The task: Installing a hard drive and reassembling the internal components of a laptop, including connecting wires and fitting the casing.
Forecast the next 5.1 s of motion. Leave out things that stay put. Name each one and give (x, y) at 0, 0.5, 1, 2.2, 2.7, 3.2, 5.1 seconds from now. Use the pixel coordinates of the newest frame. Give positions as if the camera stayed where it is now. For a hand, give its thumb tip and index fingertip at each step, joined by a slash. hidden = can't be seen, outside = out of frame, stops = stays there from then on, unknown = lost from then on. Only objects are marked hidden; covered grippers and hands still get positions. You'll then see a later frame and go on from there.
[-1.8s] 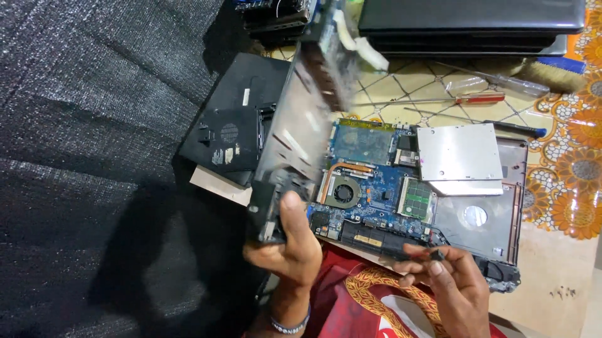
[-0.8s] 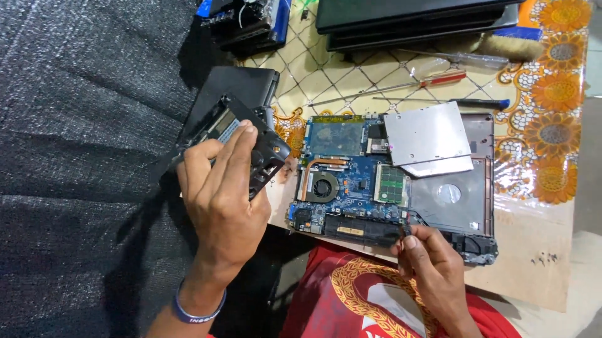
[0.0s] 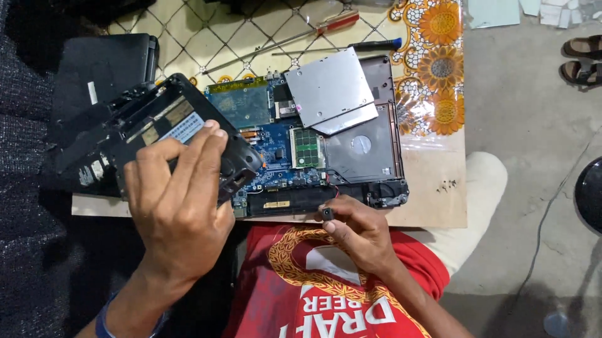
black laptop casing panel: (158, 137) (179, 141) (187, 150) (183, 160) (208, 146) (232, 141) (55, 140)
black power jack with red wires: (326, 214) (324, 207) (309, 206) (316, 202) (322, 204) (315, 201) (366, 202)
left hand: (214, 164)/(219, 132) (227, 175)/(236, 132) (231, 180)/(243, 140) (222, 188)/(244, 145) (228, 182)/(249, 150) (269, 176)/(276, 146) (10, 249)/outside
right hand: (327, 227)/(321, 214) (324, 221)/(324, 209) (316, 218)/(316, 206) (317, 217)/(316, 202) (321, 218)/(321, 206) (319, 213)/(313, 195) (361, 211)/(356, 189)

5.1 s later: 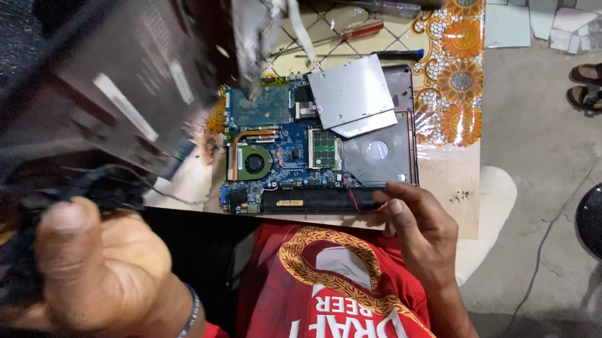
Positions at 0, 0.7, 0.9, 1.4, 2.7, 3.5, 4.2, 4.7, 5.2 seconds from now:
black laptop casing panel: (122, 103) (213, 154) (222, 163) (220, 172) (169, 167) (174, 127) (177, 103) (191, 97) (195, 90)
silver optical drive: (352, 95) (352, 95) (352, 95) (352, 95) (352, 95) (354, 102) (383, 90) (457, 137) (489, 167)
left hand: (65, 212)/outside (123, 247)/(81, 213) (127, 249)/(87, 215) (133, 252)/(109, 209) (119, 252)/(96, 254) (163, 160)/(153, 133) (174, 123)/(159, 103) (211, 116)/(178, 88) (188, 119)/(184, 84)
right hand: (393, 208)/(388, 186) (349, 190)/(361, 157) (354, 194)/(360, 165) (353, 204)/(357, 175) (355, 214)/(355, 173) (343, 117)/(386, 80) (429, 80)/(420, 87) (454, 152)/(439, 142) (513, 169)/(441, 147)

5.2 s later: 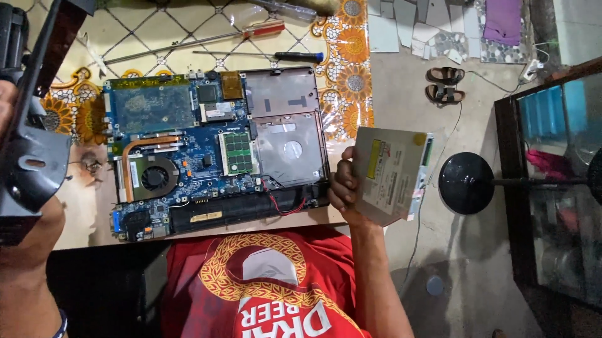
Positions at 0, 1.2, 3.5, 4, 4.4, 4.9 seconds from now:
silver optical drive: (391, 175) (334, 153) (293, 157) (295, 158) (297, 154) (292, 158)
right hand: (405, 171)/(351, 154) (366, 140)/(359, 155) (311, 152)/(330, 140) (311, 148)/(328, 153) (310, 144)/(328, 150) (332, 165)/(327, 164)

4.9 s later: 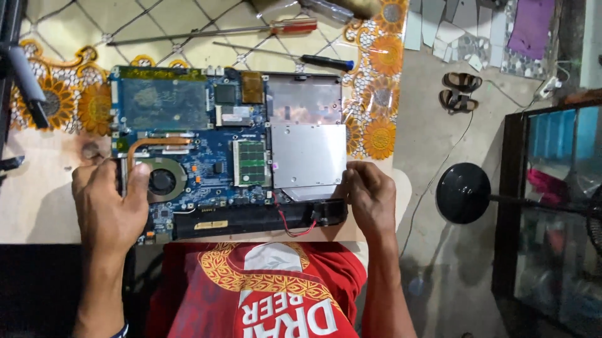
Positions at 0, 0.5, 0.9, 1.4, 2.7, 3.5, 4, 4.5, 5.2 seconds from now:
silver optical drive: (309, 160) (308, 155) (327, 151) (329, 153) (329, 146) stops
black power jack with red wires: (315, 216) (315, 216) (315, 216) (315, 216) (315, 216) (319, 219) (323, 216) (334, 218) (333, 218)
left hand: (144, 171)/(128, 174) (124, 165)/(106, 184) (112, 163)/(89, 168) (116, 171)/(85, 183) (243, 196)/(242, 187) (307, 232)/(309, 230) (304, 231)/(311, 222) (301, 222)/(306, 219) (309, 222)/(316, 219)
right hand: (350, 174)/(344, 170) (366, 185)/(356, 178) (371, 196)/(366, 181) (373, 195)/(366, 187) (378, 213)/(378, 200) (329, 236)/(326, 226) (319, 228)/(313, 225) (330, 225)/(324, 230) (328, 225)/(318, 233)

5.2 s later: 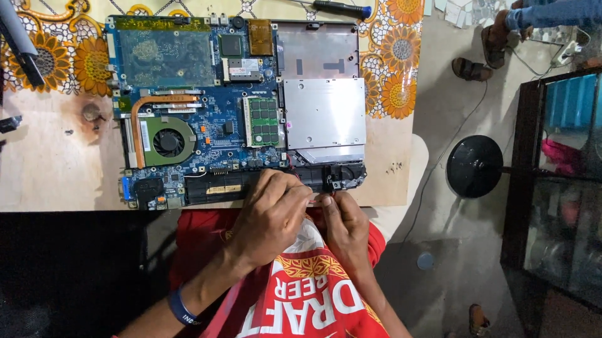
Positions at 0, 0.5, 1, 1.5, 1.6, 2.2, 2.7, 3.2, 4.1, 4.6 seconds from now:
black power jack with red wires: (331, 193) (307, 204) (308, 202) (308, 202) (307, 202) (310, 206) (319, 203) (334, 195) stops
left hand: (306, 196)/(314, 193) (307, 207)/(312, 198) (305, 201)/(311, 197) (306, 204)/(311, 192) (304, 202)/(305, 193) (308, 206)/(306, 196) (315, 205)/(316, 199) (312, 201)/(315, 192) stops
right hand: (326, 199)/(316, 208) (305, 222)/(301, 217) (307, 217)/(301, 206) (310, 215)/(307, 209) (310, 216)/(307, 209) (309, 215)/(307, 211) (318, 212)/(311, 211) (334, 204)/(330, 203) (335, 198)/(332, 205) (337, 198)/(333, 207)

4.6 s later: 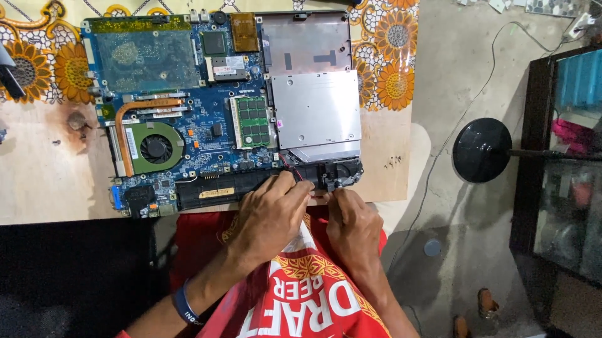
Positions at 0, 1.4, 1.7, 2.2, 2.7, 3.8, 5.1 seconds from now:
left hand: (305, 195)/(307, 188) (278, 166)/(286, 157) (284, 161)/(287, 156) (282, 164)/(285, 156) (317, 191)/(317, 179) (322, 180)/(324, 163) (315, 202)/(331, 169)
right hand: (332, 194)/(329, 202) (328, 192)/(328, 196) (326, 193)/(327, 196) (327, 193)/(326, 196) (322, 196)/(318, 199) (333, 194)/(324, 205) (330, 207)/(324, 210)

